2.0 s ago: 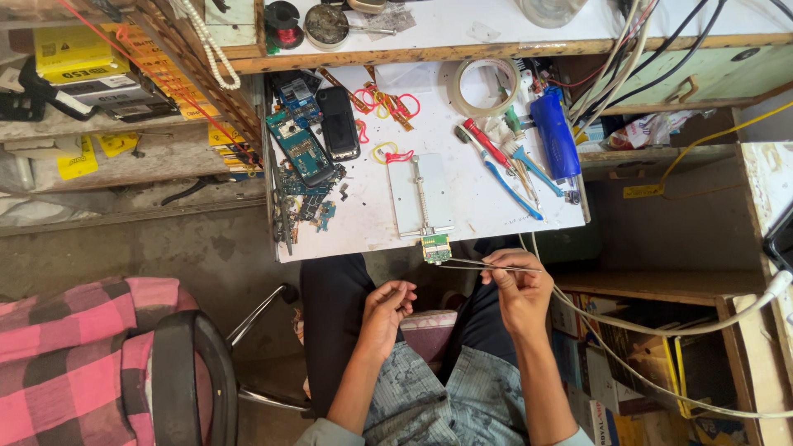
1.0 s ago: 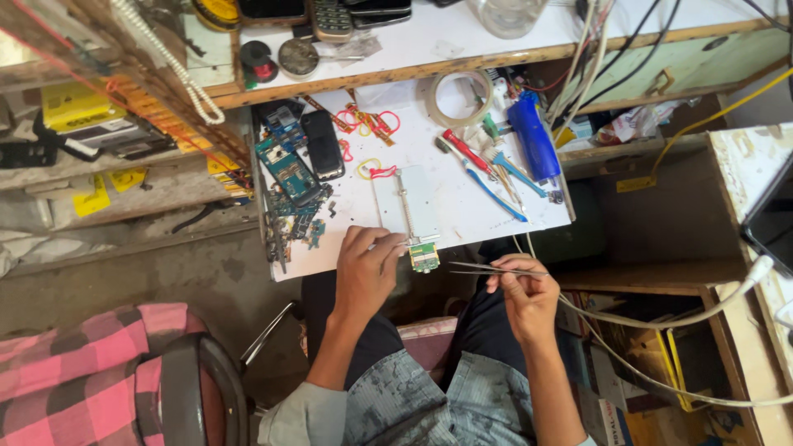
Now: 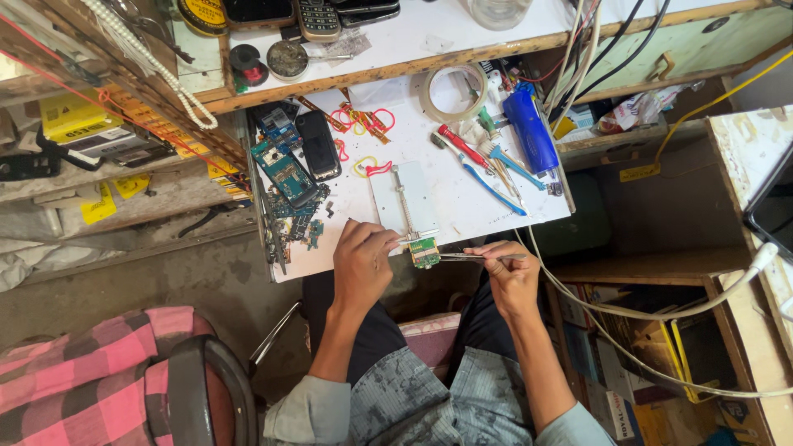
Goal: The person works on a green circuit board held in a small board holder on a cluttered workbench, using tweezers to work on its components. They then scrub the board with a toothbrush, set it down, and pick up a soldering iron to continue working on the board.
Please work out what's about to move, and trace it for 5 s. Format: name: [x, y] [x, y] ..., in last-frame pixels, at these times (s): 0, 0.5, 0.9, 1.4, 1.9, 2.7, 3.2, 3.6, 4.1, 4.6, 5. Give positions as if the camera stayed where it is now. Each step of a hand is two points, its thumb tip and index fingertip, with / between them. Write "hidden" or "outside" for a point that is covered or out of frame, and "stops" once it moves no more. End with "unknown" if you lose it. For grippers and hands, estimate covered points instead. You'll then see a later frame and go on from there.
green circuit board: [424, 251] [421, 238] [420, 235] [421, 226] [420, 214] [428, 230] [400, 201] [389, 185] [394, 179] [390, 179] [386, 182]
metal tweezers: [482, 256] [478, 258] [477, 259] [495, 243] [497, 222] [496, 242] [515, 227] [500, 221] [492, 212] [480, 213] [472, 217]
metal board holder: [403, 202] [406, 171] [394, 136] [389, 109] stops
left hand: [393, 243]/[394, 235] [387, 208]/[392, 202] [377, 175]/[381, 168] [379, 189]/[377, 180] [374, 217]/[416, 245] [415, 217]/[421, 220] [379, 196]/[384, 203] [373, 201]/[375, 202] [378, 207]/[380, 210] [372, 213]/[372, 216] [362, 215]/[364, 220]
right hand: [483, 258]/[488, 256] [482, 258]/[486, 257] [481, 260]/[485, 260] [504, 243]/[505, 243] [509, 220]/[509, 217] [511, 242]/[513, 239] [530, 226]/[527, 222] [513, 217]/[512, 219] [504, 209]/[506, 211] [487, 213]/[492, 215] [478, 215]/[483, 218]

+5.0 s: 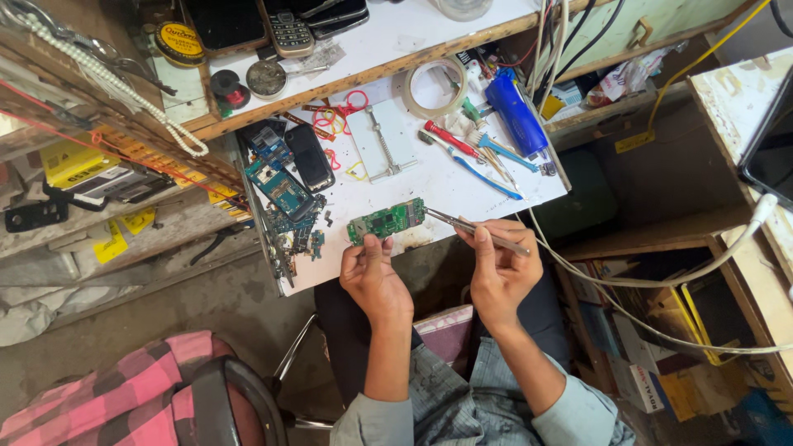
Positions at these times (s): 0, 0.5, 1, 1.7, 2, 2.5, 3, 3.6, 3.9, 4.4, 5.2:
green circuit board: [387, 221] [382, 217] [384, 215] [383, 218] [389, 222] [393, 226] [398, 229] [403, 235] [405, 234] [392, 220] [387, 219]
metal tweezers: [477, 232] [487, 222] [468, 233] [484, 215] [483, 219] [486, 228] [489, 220] [475, 222] [478, 221] [501, 215] [507, 214]
left hand: [368, 240]/[371, 245] [363, 236]/[365, 240] [369, 238]/[373, 244] [361, 233]/[362, 239] [367, 232]/[367, 237] [370, 231]/[370, 238] [374, 231]/[374, 239] [376, 231]/[382, 242] [382, 232]/[385, 241] [372, 232]/[371, 238] [373, 237]/[378, 238]
right hand: [483, 229]/[488, 232] [498, 218]/[502, 221] [465, 235]/[476, 237] [494, 214]/[498, 214] [495, 223]/[501, 220] [498, 226]/[504, 223] [504, 212]/[509, 212] [492, 214]/[495, 212] [493, 212]/[497, 211] [519, 207]/[520, 208] [525, 205]/[520, 205]

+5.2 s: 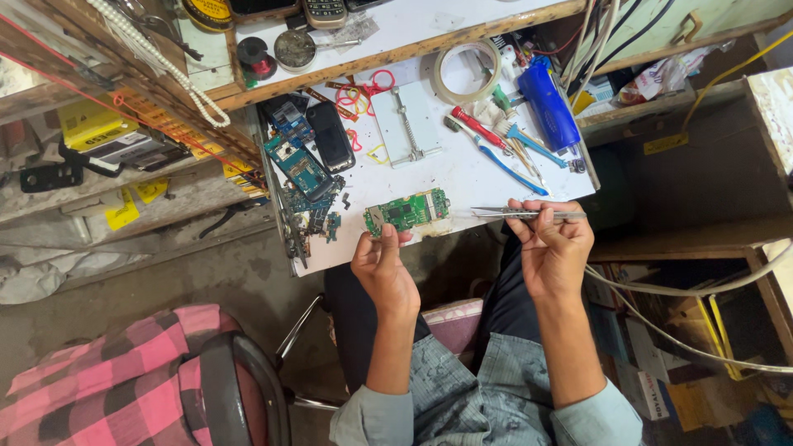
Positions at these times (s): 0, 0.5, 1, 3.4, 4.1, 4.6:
metal tweezers: [527, 214] [535, 212] [541, 226] [556, 219] [555, 226] [531, 153]
left hand: [388, 228]/[393, 229] [398, 223]/[406, 233] [413, 227]/[411, 243] outside/[674, 437] [609, 430]/[592, 380] [363, 346]/[335, 335]
right hand: [547, 206]/[541, 206] [556, 204]/[553, 206] [559, 218]/[553, 221] [536, 198]/[545, 206] [545, 215]/[555, 229] [535, 167]/[541, 139]

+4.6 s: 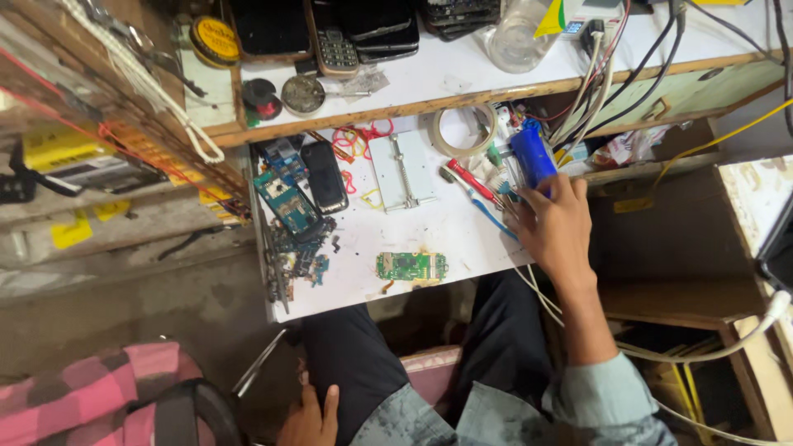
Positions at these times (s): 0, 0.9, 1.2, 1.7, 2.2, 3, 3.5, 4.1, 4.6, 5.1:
green circuit board: [411, 266] [409, 259] [406, 256] stops
small blue-handled brush: [506, 177] [533, 191] [519, 254] [464, 266] [463, 266] [460, 261] [461, 250] [478, 259] [456, 253] [461, 238]
left hand: [332, 383]/[303, 371] [400, 271]/[391, 244] [397, 268]/[387, 245] [390, 259]/[388, 245] [392, 258]/[391, 245] [386, 258]/[384, 244] [385, 259]/[383, 245] [387, 259]/[386, 245] stops
right hand: [514, 217]/[521, 193] [533, 192]/[553, 184] [497, 251]/[495, 239] [452, 259]/[449, 251] [455, 263]/[446, 255] [443, 263]/[440, 258] [444, 244]/[444, 241] [462, 248]/[462, 242] [447, 246]/[445, 237] [450, 233]/[448, 226]

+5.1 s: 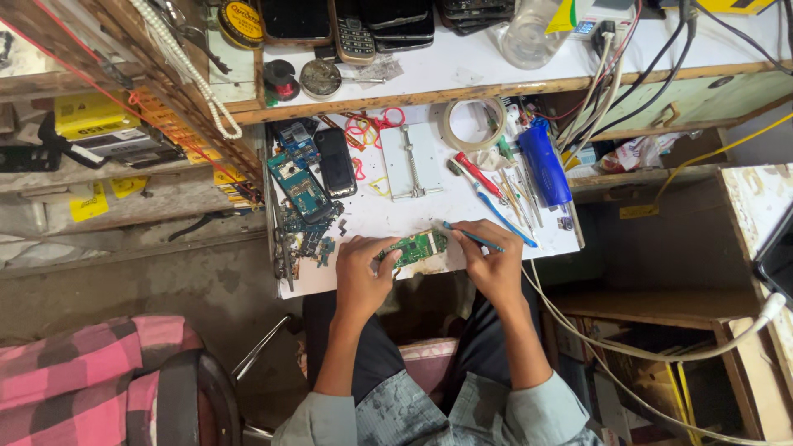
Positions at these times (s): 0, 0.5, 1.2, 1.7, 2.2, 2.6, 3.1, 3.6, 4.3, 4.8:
green circuit board: [415, 247] [415, 244] [419, 245] [421, 244] [420, 243] [450, 233] stops
small blue-handled brush: [472, 237] [476, 230] [528, 169] [522, 163] [532, 170] stops
blue and white toothbrush: [489, 206] [489, 206] [489, 206] [489, 206] [484, 200] [492, 198] [415, 178] [420, 187] [438, 194] [422, 201]
clear plastic bottle: [535, 32] [535, 32] [535, 32] [535, 32] [535, 32] [535, 32] [555, 10] [551, 34] [476, 184] [583, 56]
left hand: [398, 253]/[398, 240] [400, 253]/[399, 239] [399, 256]/[397, 242] [398, 257]/[396, 241] [398, 260]/[396, 242] [409, 245]/[398, 219] [423, 222]/[428, 207] [419, 221]/[425, 195] [433, 227]/[438, 202] [418, 231]/[427, 212]
right hand: [459, 235]/[458, 227] [459, 232]/[459, 226] [518, 188]/[544, 179] [524, 191]/[527, 177] [474, 209]/[492, 203] [486, 199]/[498, 193] outside [528, 12]/outside [448, 196]/[478, 142] [540, 44]/outside

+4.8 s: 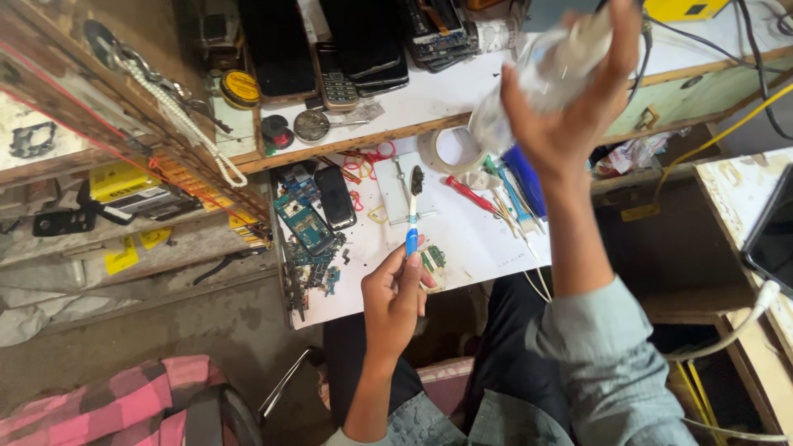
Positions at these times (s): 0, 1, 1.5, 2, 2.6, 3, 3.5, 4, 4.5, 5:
green circuit board: [432, 258] [420, 269] [426, 275] [422, 275] [425, 272] [426, 269] stops
blue and white toothbrush: [413, 228] [458, 250] [482, 295] [475, 284] [481, 293] [480, 292] [474, 294] [468, 306] [477, 298] [463, 294]
clear plastic bottle: [545, 81] [503, 67] stops
left hand: [417, 255]/[425, 237] [432, 281]/[419, 259] [438, 292]/[429, 266] [439, 291]/[431, 265] [438, 290]/[429, 265] [436, 288]/[428, 263] stops
right hand: [507, 73]/[610, 23] [475, 282]/[464, 261] [499, 319]/[495, 298] [500, 323]/[493, 299] [502, 327]/[496, 303] [500, 326]/[495, 305] [493, 318]/[485, 295] [488, 328]/[482, 307] [493, 322]/[487, 299] [487, 319]/[478, 296]

